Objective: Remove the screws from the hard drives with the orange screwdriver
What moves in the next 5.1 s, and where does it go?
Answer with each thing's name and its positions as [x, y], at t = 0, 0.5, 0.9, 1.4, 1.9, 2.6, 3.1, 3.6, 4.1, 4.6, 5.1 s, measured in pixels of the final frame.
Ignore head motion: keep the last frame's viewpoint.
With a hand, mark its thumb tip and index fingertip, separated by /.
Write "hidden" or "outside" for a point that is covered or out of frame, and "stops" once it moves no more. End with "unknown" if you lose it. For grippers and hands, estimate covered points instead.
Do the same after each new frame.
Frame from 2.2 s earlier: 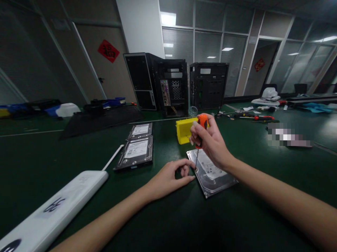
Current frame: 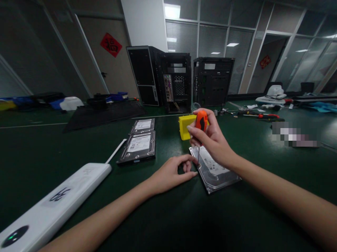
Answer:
orange and black screwdriver: [201, 130] [198, 132] [196, 133] [194, 133] [193, 133] [195, 133] [196, 133] [193, 133] [198, 133] stops
right hand: [192, 129]/[194, 115] [194, 126]/[190, 121] [188, 132]/[189, 122] [189, 130]/[185, 125] [192, 126]/[179, 124] [192, 126]/[184, 125] [188, 134]/[188, 125] [190, 130]/[184, 127] [189, 133]/[189, 123] [191, 129]/[192, 126] [201, 118]/[188, 125]

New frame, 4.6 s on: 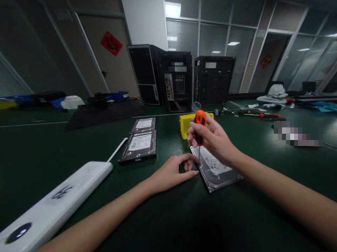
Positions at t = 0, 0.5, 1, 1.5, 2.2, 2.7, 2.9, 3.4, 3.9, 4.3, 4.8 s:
orange and black screwdriver: [200, 132] [200, 132] [200, 132] [201, 132] [200, 132] [201, 132] [201, 131] [207, 132] [252, 115] [245, 138] [241, 132]
right hand: [193, 128]/[194, 125] [202, 116]/[189, 123] [198, 120]/[191, 126] [194, 126]/[197, 125] [196, 126]/[191, 129] [193, 128]/[194, 128] [193, 126]/[195, 127] [191, 134]/[197, 137] [253, 100]/[243, 102] [244, 124]/[232, 132] [240, 128]/[228, 129]

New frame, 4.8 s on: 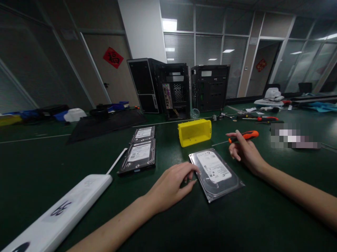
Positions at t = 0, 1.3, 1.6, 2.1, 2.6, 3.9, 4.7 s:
orange and black screwdriver: [240, 138] [223, 150] [224, 150] [225, 149] [229, 143] [229, 145] [233, 142]
left hand: [194, 182]/[200, 175] [191, 180]/[197, 171] [194, 182]/[198, 172] [190, 172]/[197, 163] [197, 137]/[200, 136] [198, 140]/[198, 138] [225, 160]/[232, 153]
right hand: [238, 134]/[227, 135] [218, 158]/[214, 147] [219, 159]/[214, 146] [218, 156]/[215, 144] [221, 149]/[220, 138] [223, 150]/[221, 137] [226, 146]/[226, 133]

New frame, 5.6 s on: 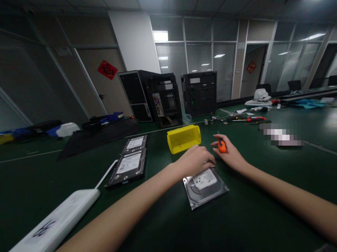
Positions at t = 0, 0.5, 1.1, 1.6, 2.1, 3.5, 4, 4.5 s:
left hand: [214, 165]/[216, 167] [217, 171]/[214, 165] [213, 165]/[213, 158] [215, 169]/[214, 170] [215, 167]/[214, 168] [214, 168]/[217, 170] [213, 167]/[216, 169] [212, 166]/[215, 167]

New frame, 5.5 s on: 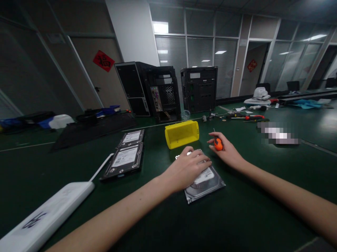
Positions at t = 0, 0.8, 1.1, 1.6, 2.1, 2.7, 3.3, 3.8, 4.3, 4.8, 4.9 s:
orange and black screwdriver: [217, 143] [231, 124] [225, 128] [220, 131] [218, 132] [204, 133] [212, 134] [214, 132] [213, 133] stops
left hand: [205, 170]/[214, 165] [204, 167]/[213, 164] [203, 165]/[212, 164] [201, 163]/[209, 164] [201, 164]/[208, 165] [201, 165]/[207, 167] stops
right hand: [212, 147]/[209, 135] [227, 124]/[225, 132] [221, 130]/[218, 137] [217, 134]/[214, 140] [213, 136]/[212, 141] [201, 137]/[198, 114] [207, 135]/[210, 117] [212, 128]/[215, 115] [214, 125]/[212, 112] [214, 126]/[211, 115] [212, 127]/[212, 116]

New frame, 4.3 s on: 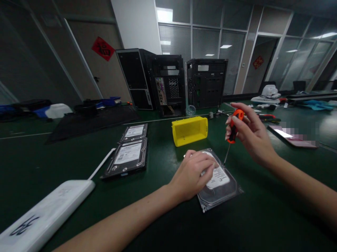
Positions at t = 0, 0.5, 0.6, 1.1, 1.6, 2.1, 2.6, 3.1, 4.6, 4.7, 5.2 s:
orange and black screwdriver: [234, 130] [233, 132] [233, 133] [240, 132] [239, 133] [241, 133] [233, 133] [235, 134] [234, 137] stops
right hand: [237, 122]/[233, 106] [236, 122]/[233, 110] [235, 123]/[234, 111] [244, 116]/[238, 111] [238, 120]/[238, 113] [239, 119]/[242, 122] [237, 119]/[230, 116] [246, 115]/[230, 116] [244, 120]/[229, 118] [240, 122]/[232, 122] [247, 118]/[228, 118]

